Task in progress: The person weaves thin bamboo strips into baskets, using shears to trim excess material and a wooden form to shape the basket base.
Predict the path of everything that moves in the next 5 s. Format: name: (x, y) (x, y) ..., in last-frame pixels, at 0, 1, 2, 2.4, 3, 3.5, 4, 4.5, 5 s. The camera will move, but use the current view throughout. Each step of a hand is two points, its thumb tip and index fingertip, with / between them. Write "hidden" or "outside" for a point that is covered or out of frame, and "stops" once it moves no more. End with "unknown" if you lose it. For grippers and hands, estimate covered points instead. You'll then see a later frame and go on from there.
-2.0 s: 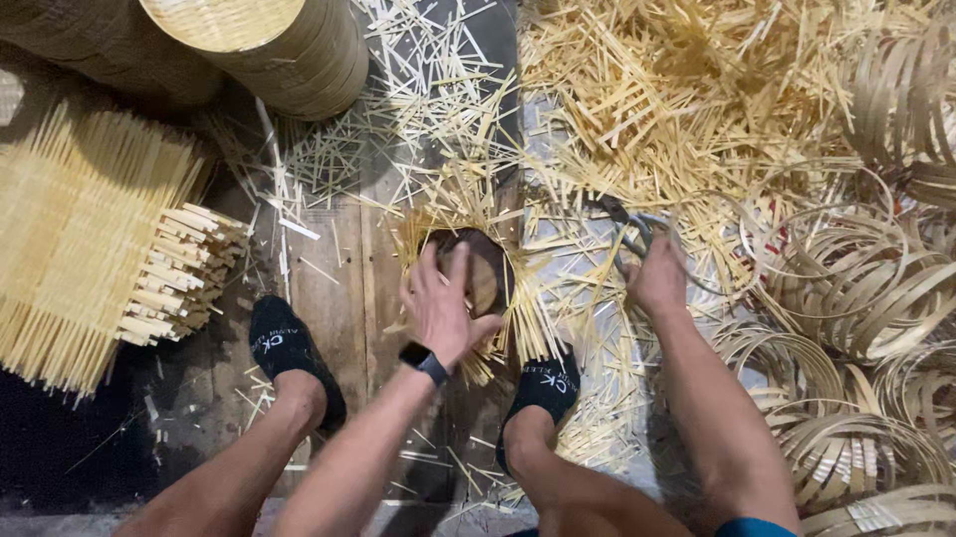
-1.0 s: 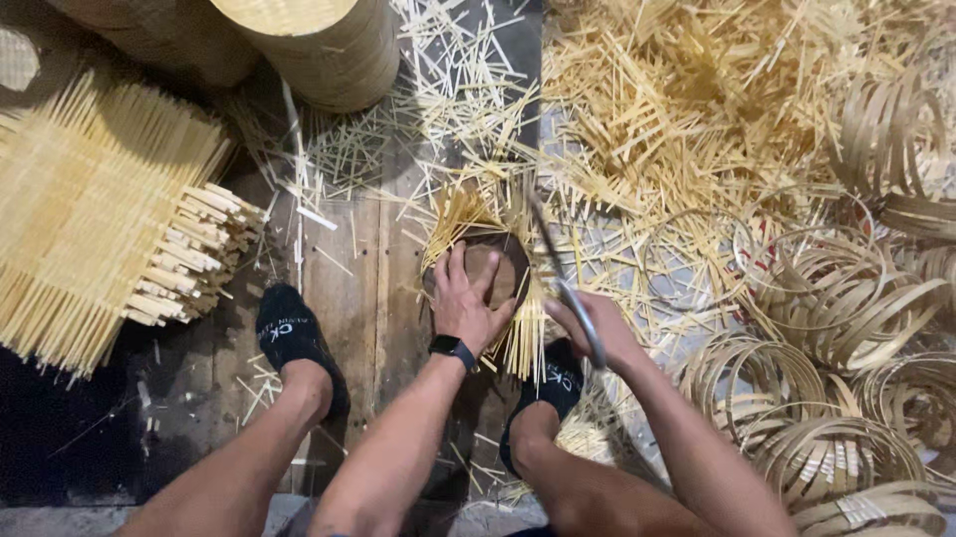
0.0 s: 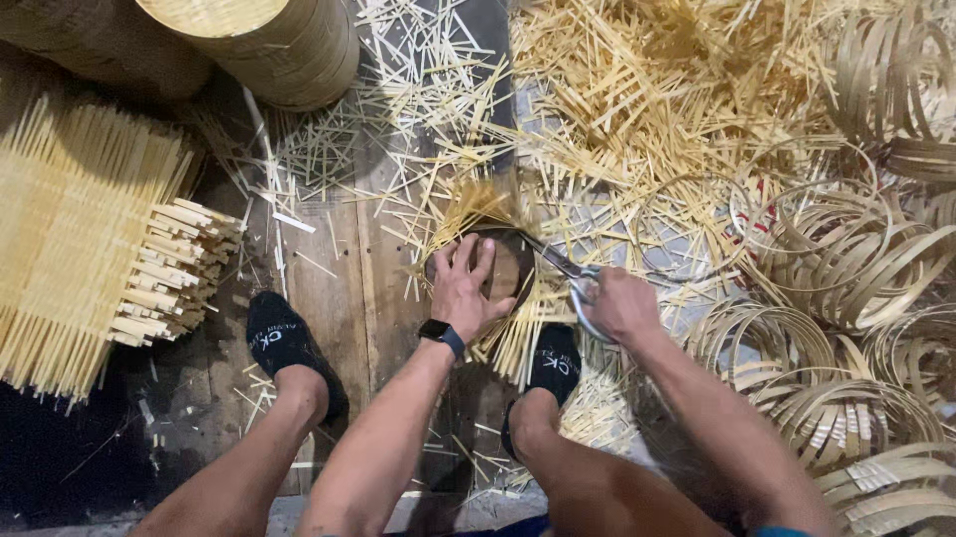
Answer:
large metal shears: (572, 274) (568, 267) (540, 236) (525, 241) (555, 245) (565, 256) (568, 257) (569, 255) (682, 295)
round dark wooden form: (484, 268) (475, 272) (472, 274) (462, 273) stops
shallow woven bamboo basket: (484, 272) (473, 273) (471, 279) (462, 276) stops
left hand: (507, 305)/(491, 244) (529, 324)/(483, 257) (494, 326)/(503, 263) (502, 281)/(437, 244) (488, 313)/(467, 241) (501, 297)/(467, 235) (481, 326)/(496, 255) (478, 324)/(488, 252) (443, 336)/(412, 321)
right hand: (578, 290)/(601, 288) (567, 284)/(600, 260) (574, 252)/(584, 240) (567, 246)/(577, 246) (582, 250)/(584, 241) (579, 259)/(582, 235) (585, 260)/(592, 262) (577, 247)/(587, 249) (655, 306)/(653, 314)

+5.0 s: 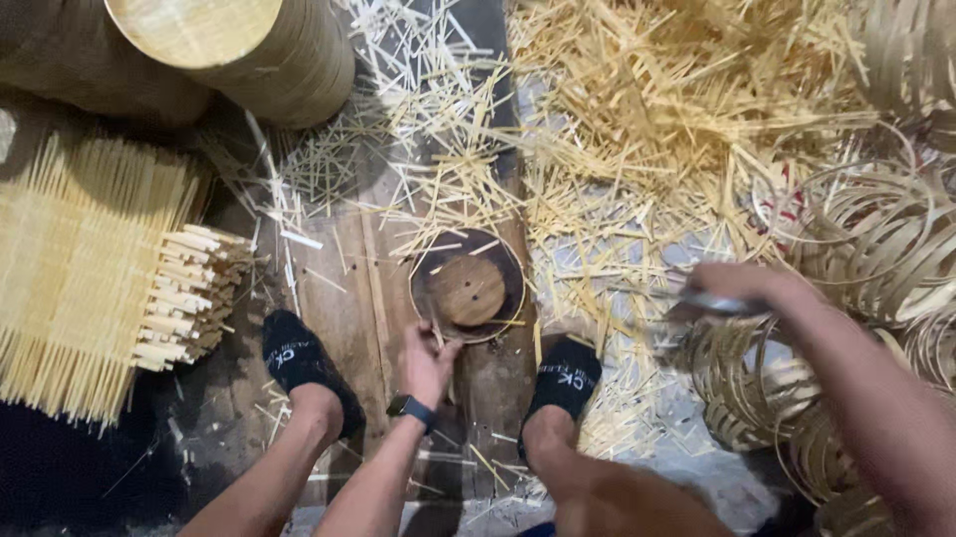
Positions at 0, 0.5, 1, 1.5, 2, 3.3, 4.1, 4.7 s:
large metal shears: (702, 301) (655, 159) (585, 227) stops
round dark wooden form: (468, 286) (468, 286) (489, 311) (490, 309) (488, 293) (568, 318) (442, 288) (442, 288)
shallow woven bamboo basket: (468, 286) (468, 286) (489, 312) (490, 309) (486, 295) (415, 281) outside (167, 42)
left hand: (456, 345)/(426, 330) (443, 195)/(436, 185) (488, 253)/(478, 250) (442, 306)/(438, 303) (457, 323)/(462, 320) (480, 296)/(473, 273) (188, 64)/(207, 52) (182, 300)/(138, 256)
right hand: (675, 311)/(675, 318) (657, 164)/(687, 169) (527, 287)/(533, 286) (541, 310)/(543, 315) (535, 309)/(539, 322) (594, 333)/(588, 314) (517, 324)/(509, 327) (502, 310)/(497, 321)

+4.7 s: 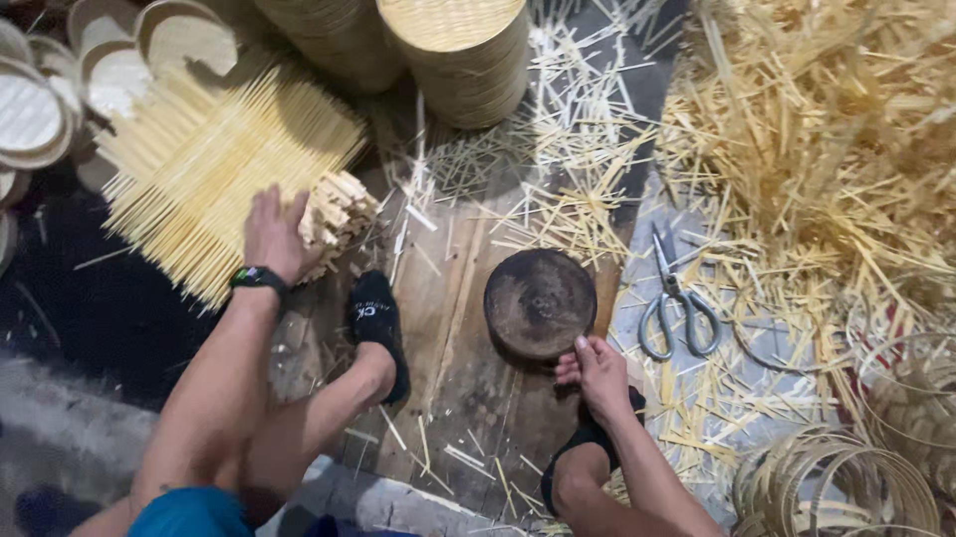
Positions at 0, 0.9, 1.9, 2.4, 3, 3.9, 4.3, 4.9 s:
woven bamboo mat: (232, 179) (276, 216) (533, 301) (545, 297) (548, 287) (541, 293) (544, 293) (551, 289)
woven bamboo mat: (232, 176) (277, 212) (530, 293) (547, 291) (168, 144) (305, 271) stops
left hand: (322, 238)/(309, 191) (344, 283)/(361, 274) (516, 378)/(530, 373) (523, 342)/(527, 339) (411, 303)/(406, 288) (514, 320)/(483, 284) (516, 320)/(491, 287) (522, 316)/(494, 279)
right hand: (582, 339)/(572, 349) (564, 369)/(551, 370) (681, 350)/(634, 331) (690, 327)/(637, 324) (619, 356)/(621, 348) (568, 338)/(596, 313) (574, 334)/(598, 308) (578, 329)/(601, 304)

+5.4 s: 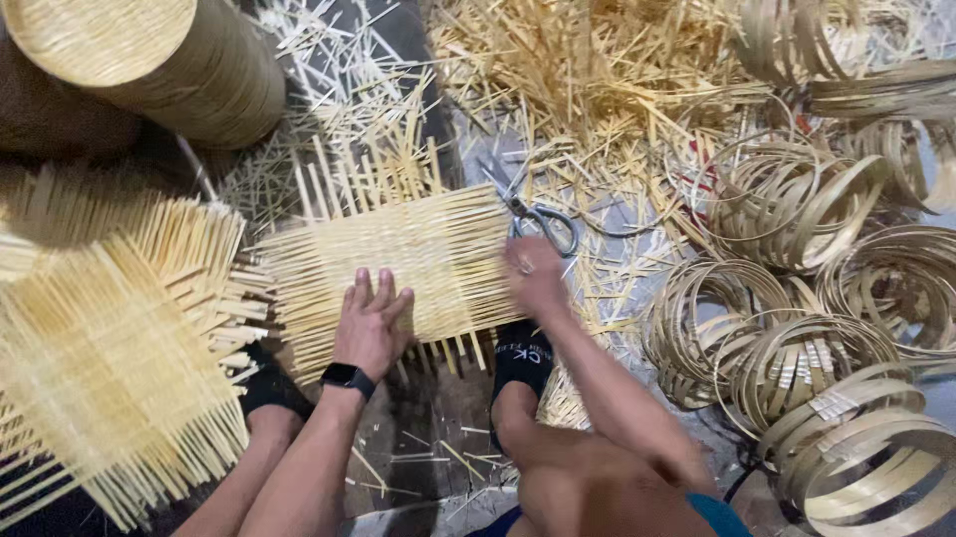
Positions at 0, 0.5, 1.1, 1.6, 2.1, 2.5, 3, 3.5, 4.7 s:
woven bamboo mat: (396, 272) (389, 275) (371, 312) (371, 312) (371, 312) (371, 312) (371, 312) (371, 312) (368, 274)
thin bamboo hoop: hidden (667, 207) (512, 419) (403, 391) (400, 329) (382, 287) (404, 290) (414, 293) (410, 284)
left hand: (410, 338)/(409, 290) (414, 305)/(406, 266) (397, 317)/(433, 346) (304, 285)/(371, 322) (284, 291)/(312, 303) (277, 295)/(303, 281) (351, 305)/(343, 300) (359, 301)/(351, 299) (385, 245)/(388, 240)
right hand: (506, 263)/(510, 244) (639, 223)/(639, 221) (444, 334)/(447, 318) (387, 359)/(390, 345) (455, 241)/(448, 275) (465, 259)/(466, 242) (455, 266)/(460, 255) (461, 267)/(465, 255) (391, 357)/(372, 317)

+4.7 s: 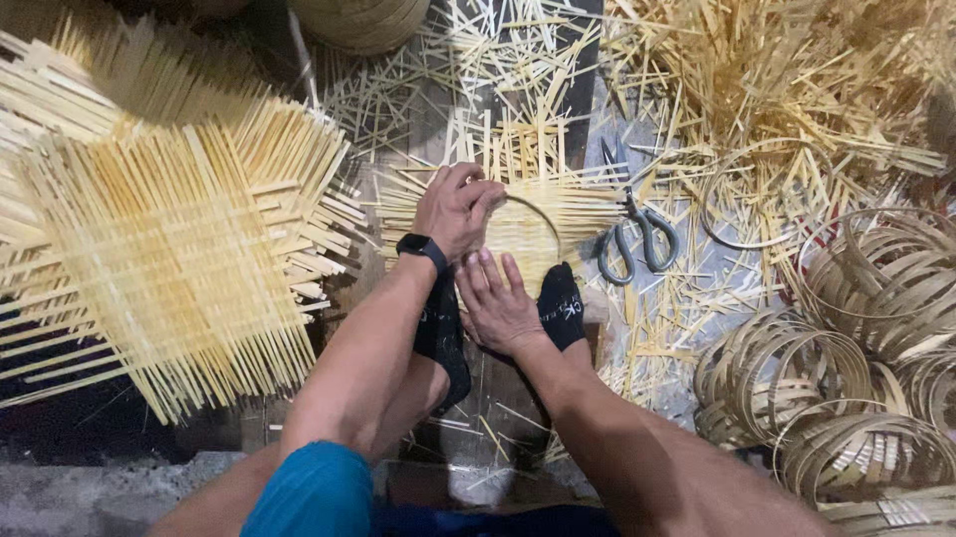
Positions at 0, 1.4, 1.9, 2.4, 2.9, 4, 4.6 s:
large metal shears: (632, 216) (632, 220) (632, 274) (585, 275) (594, 234) (597, 232) (603, 234)
woven bamboo mat: (500, 231) (536, 257) (549, 231) (533, 235) (543, 243) (542, 249) (543, 255)
left hand: (493, 200)/(494, 195) (486, 328)/(502, 317) (529, 285)/(542, 217) (530, 278)/(528, 209) (526, 288)/(539, 221) (522, 299)/(537, 228) (510, 300)/(552, 247)
right hand: (462, 313)/(459, 269) (616, 259)/(637, 237) (617, 299)/(629, 295) (578, 290)/(598, 291) (598, 265)/(620, 248) (603, 239)/(620, 226) (612, 236)/(621, 226)

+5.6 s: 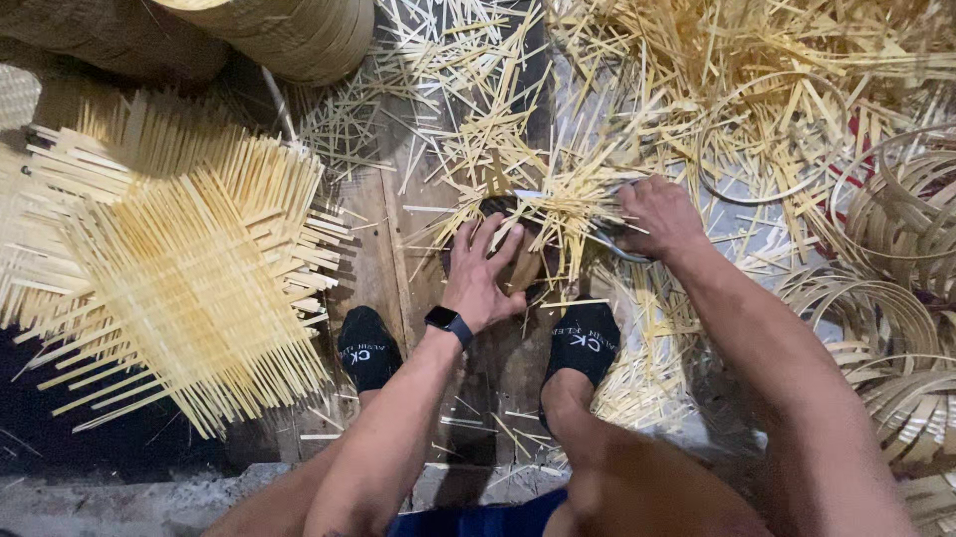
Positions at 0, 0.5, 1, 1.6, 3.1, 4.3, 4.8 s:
large metal shears: (595, 219) (595, 221) (585, 220) (567, 214) (673, 193) stops
round dark wooden form: (500, 254) (498, 254) (490, 258) (493, 264) (493, 275) (509, 274) (504, 259)
woven bamboo mat: (500, 254) (498, 254) (490, 258) (493, 264) (493, 277) (509, 276) (505, 260)
left hand: (517, 299)/(519, 227) (526, 290)/(475, 219) (518, 294)/(488, 230) (519, 309)/(514, 238) (483, 186)/(464, 215) (459, 269)/(453, 265) (476, 298)/(482, 293)
right hand: (615, 232)/(630, 196) (621, 227)/(634, 206) (606, 219)/(629, 202) (603, 211)/(617, 213) (646, 126)/(679, 103) (566, 282)/(570, 282) (547, 294)/(548, 301)

